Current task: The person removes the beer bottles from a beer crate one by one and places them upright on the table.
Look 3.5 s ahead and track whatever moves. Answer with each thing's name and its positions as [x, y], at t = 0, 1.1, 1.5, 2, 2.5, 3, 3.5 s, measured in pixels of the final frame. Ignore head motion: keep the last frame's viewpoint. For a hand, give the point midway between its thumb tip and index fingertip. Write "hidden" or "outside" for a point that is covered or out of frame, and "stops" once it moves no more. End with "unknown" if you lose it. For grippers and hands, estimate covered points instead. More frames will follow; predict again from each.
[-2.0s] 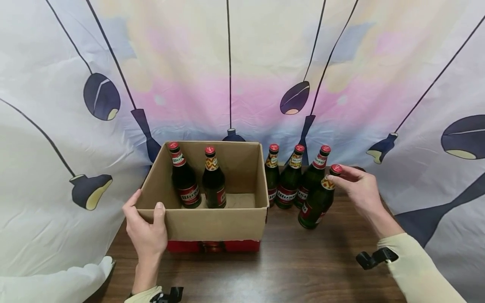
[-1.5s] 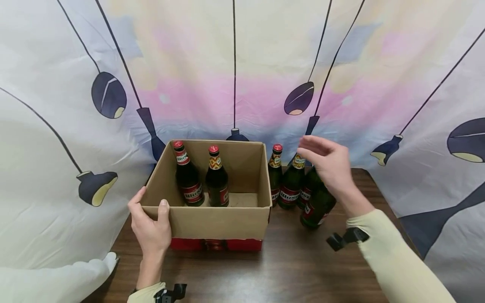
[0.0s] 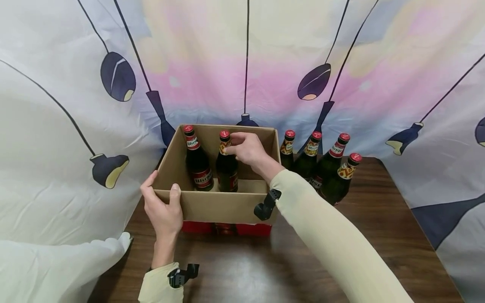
green beer bottle with yellow neck label: [227, 166] [225, 173] [225, 171] [224, 166] [243, 158] [253, 150] [272, 117]
right hand: [220, 142] [210, 152] [214, 147] [213, 138] [232, 118] [248, 97] [274, 48]

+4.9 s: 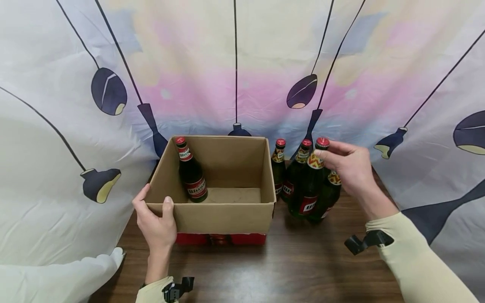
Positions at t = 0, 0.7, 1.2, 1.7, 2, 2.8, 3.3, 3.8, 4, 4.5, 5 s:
green beer bottle with yellow neck label: [309, 184] [302, 196] stops
right hand: [314, 145] [307, 165] [308, 166] [306, 165] [308, 152] [196, 136] [179, 145] [174, 150] [174, 152] [167, 161] [173, 154]

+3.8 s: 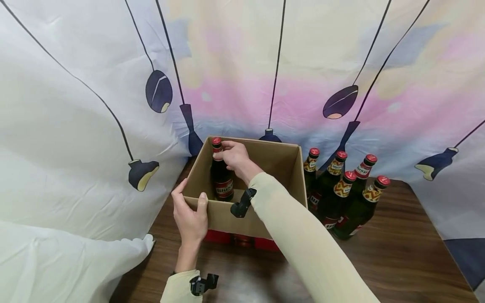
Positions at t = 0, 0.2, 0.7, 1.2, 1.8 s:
green beer bottle with red and white neck label: [221, 173] [221, 174] [221, 180] [226, 178] [241, 174]
right hand: [210, 149] [210, 151] [203, 159] [209, 152] [226, 143]

